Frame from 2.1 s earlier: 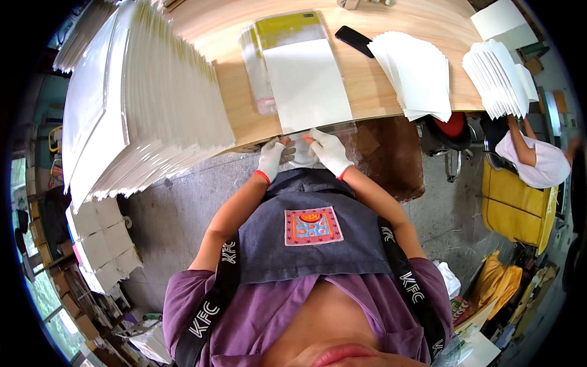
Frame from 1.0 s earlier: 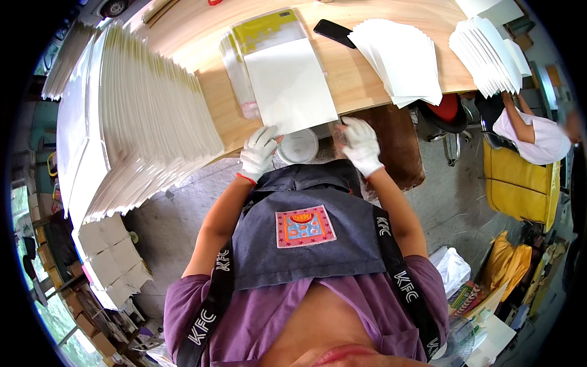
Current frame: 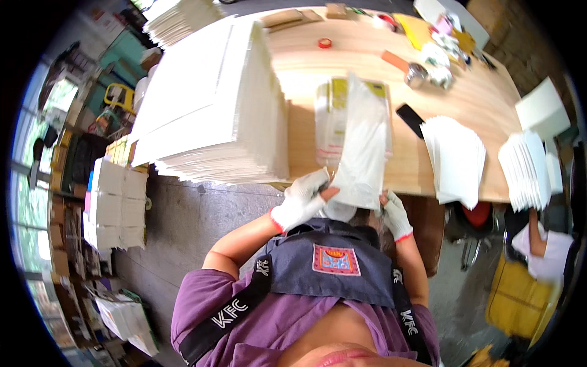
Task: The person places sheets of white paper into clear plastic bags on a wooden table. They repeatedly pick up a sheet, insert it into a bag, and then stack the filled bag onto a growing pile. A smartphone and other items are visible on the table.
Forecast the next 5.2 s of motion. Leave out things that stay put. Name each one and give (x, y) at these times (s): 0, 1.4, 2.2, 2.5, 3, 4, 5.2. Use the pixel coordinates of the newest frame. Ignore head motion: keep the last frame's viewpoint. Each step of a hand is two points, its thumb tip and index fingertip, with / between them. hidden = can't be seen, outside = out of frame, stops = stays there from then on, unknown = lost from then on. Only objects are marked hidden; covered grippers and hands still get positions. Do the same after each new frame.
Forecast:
white sheet in clear plastic bag: (363, 145) (229, 88) (209, 91) (205, 93) (194, 84) stops
white paper sheet: hidden hidden hidden hidden (458, 166) (442, 184) (383, 185)
left hand: (335, 190)/(324, 186) (150, 167)/(149, 136) (139, 165)/(155, 132) (140, 168)/(152, 131) (188, 195)/(190, 186) (339, 164)/(345, 154) (331, 141)/(332, 131)
right hand: (383, 193)/(378, 195) (236, 17)/(244, 21) (227, 79)/(217, 80) (225, 79)/(212, 81) (425, 189)/(424, 185) (448, 217)/(444, 217) (408, 220)/(406, 218)

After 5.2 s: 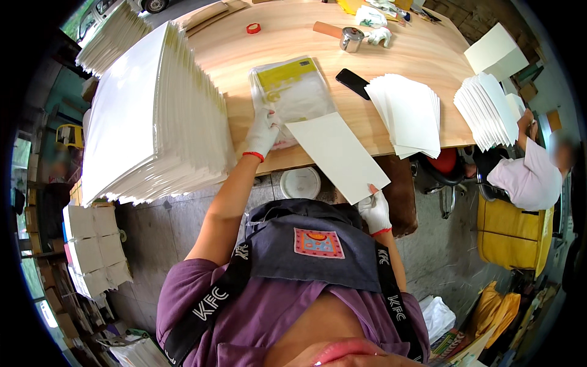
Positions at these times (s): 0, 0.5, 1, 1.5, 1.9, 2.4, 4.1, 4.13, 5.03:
white paper sheet: (338, 154) (343, 148) (342, 148) (337, 152) (331, 150) (312, 142) (302, 125) (301, 127) (173, 105)
clear plastic bag with yellow header: (292, 99) (293, 99) (292, 99) (292, 97) (291, 98) (304, 126) (302, 118) (301, 119) (171, 100)
left hand: (273, 123)/(273, 114) (279, 141)/(280, 133) (281, 125)/(284, 119) (281, 117)/(290, 106) (283, 132)/(277, 117) (316, 179)/(319, 168) (279, 179)/(284, 173) (278, 180)/(281, 174) (118, 194)/(105, 170)
right hand: (371, 183)/(369, 182) (374, 185)/(369, 187) (374, 184)/(371, 184) (372, 183)/(367, 177) (367, 182)/(362, 176) (331, 183)/(325, 177) (334, 172)/(336, 165) (334, 173)/(337, 167) (265, 108)/(272, 121)

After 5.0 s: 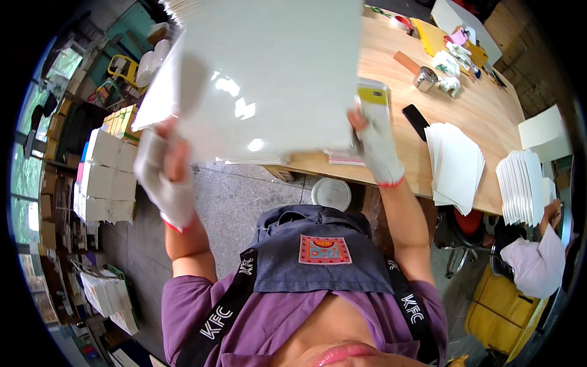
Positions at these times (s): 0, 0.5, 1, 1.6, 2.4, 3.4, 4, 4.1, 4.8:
white paper sheet: (271, 73) (213, 51) stops
clear plastic bag with yellow header: (271, 69) (213, 51) stops
white paper sheet: hidden hidden (460, 170) (447, 179) (383, 187) (379, 179) (360, 137) (362, 137) (363, 141)
clear plastic bag with yellow header: hidden hidden (357, 122) (357, 118) (359, 114) (355, 117) (361, 129) (362, 130) (364, 134)
left hand: (183, 131)/(177, 103) (130, 112)/(138, 95) (256, 190)/(259, 184) (340, 157)/(346, 144) (333, 139)/(339, 135) (342, 149)/(357, 151) (331, 185)/(338, 185) (323, 180)/(329, 178) (319, 180)/(319, 178)
right hand: (349, 113)/(349, 127) (290, 75)/(295, 105) (439, 196)/(436, 194) (433, 203)/(429, 204) (403, 223)/(399, 221) (392, 220)/(388, 215) (357, 196)/(350, 190) (347, 186)/(345, 183) (418, 246)/(419, 244)

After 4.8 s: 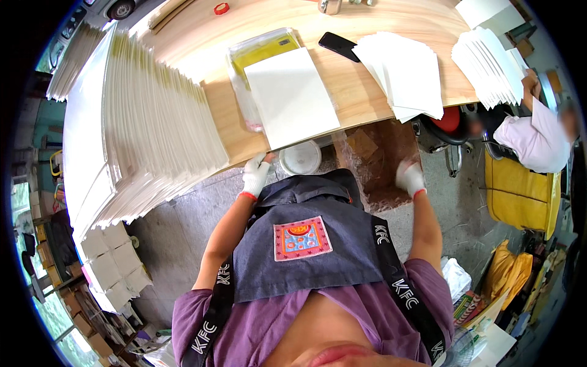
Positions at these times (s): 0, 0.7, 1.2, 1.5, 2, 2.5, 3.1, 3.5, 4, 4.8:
white paper sheet: (291, 96) (286, 109) (283, 98) (86, 114) (79, 139) (79, 162) (77, 155) (84, 138) (84, 144) (84, 144)
clear plastic bag with yellow header: (288, 89) (283, 99) (279, 93) (82, 111) (83, 135) (80, 161) (78, 153) (86, 137) (84, 144) (84, 144)
left hand: (269, 158)/(269, 156) (268, 161)/(266, 160) (259, 162)/(253, 148) (86, 228)/(67, 212) (78, 210)/(72, 192) (80, 220)/(84, 202) (74, 223)/(78, 198) (78, 236)/(70, 205) (174, 219)/(166, 211) (253, 186)/(255, 179)
right hand: (405, 165)/(406, 163) (332, 142)/(337, 142) (331, 138)/(325, 140) (192, 91)/(202, 106) (117, 13)/(121, 15) (82, 95)/(73, 91) (111, 318)/(74, 305) outside (246, 318)/(210, 311) (395, 100)/(389, 101)

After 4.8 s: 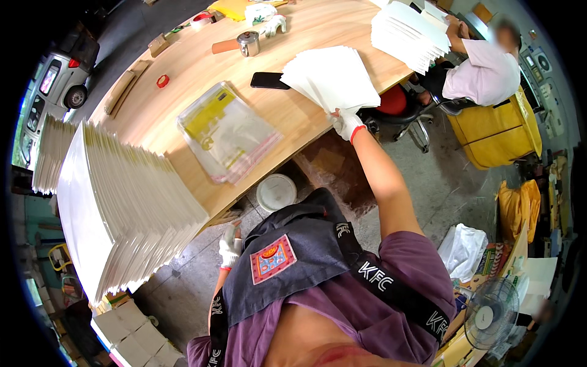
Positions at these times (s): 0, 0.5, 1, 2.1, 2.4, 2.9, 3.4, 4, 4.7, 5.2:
white paper sheet: (339, 81) (336, 106) (303, 170) (276, 159) (277, 158) (249, 136) (240, 140) (243, 143) (243, 153) (239, 152)
clear plastic bag with yellow header: (229, 131) (227, 129) (225, 130) (220, 131) (223, 131) (238, 133) (235, 136) (238, 138) (238, 147) (234, 148)
left hand: (237, 230)/(238, 222) (244, 170)/(240, 159) (229, 170)/(230, 159) (228, 169)/(217, 155) (238, 159)/(236, 152) (266, 190)/(267, 183) (246, 197)/(250, 193) (240, 201)/(242, 199) (241, 204)/(241, 204) (227, 193)/(226, 186)
right hand: (338, 107)/(334, 111) (352, 134)/(347, 138) (350, 158)/(341, 158) (316, 175)/(312, 173) (318, 174)/(314, 174) (282, 170)/(274, 169) (258, 190)/(258, 189) (354, 136)/(351, 139) (289, 175)/(291, 170) (290, 163)/(291, 171)

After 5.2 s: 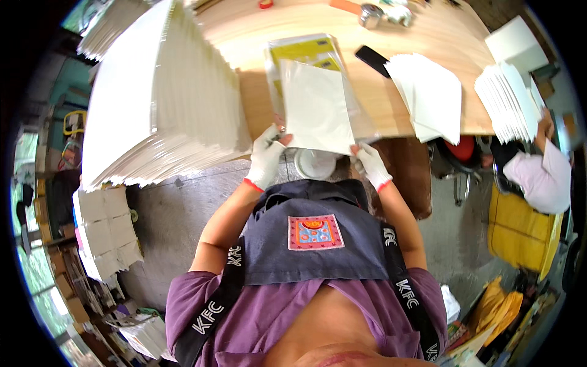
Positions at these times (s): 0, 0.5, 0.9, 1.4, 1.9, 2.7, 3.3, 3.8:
white paper sheet: (316, 107) (111, 84) (127, 79) stops
clear plastic bag with yellow header: (315, 101) (111, 84) (127, 79) stops
white paper sheet: hidden hidden (436, 97) (440, 102) (436, 99) (365, 158) (359, 135) (349, 132)
clear plastic bag with yellow header: hidden hidden (318, 94) (332, 103) (331, 82) (319, 76) (314, 71) (310, 80)
left hand: (288, 139)/(288, 131) (67, 171)/(61, 153) (138, 188)/(130, 177) (325, 148)/(326, 128) (317, 124)/(317, 105) (296, 118)/(302, 107) (295, 109)/(307, 94) (307, 122)/(321, 119)
right hand: (356, 145)/(352, 152) (182, 68)/(201, 90) (284, 106)/(279, 122) (426, 125)/(418, 123) (427, 125)/(423, 125) (411, 173)/(401, 159) (388, 173)/(384, 167) (374, 173)/(369, 167)

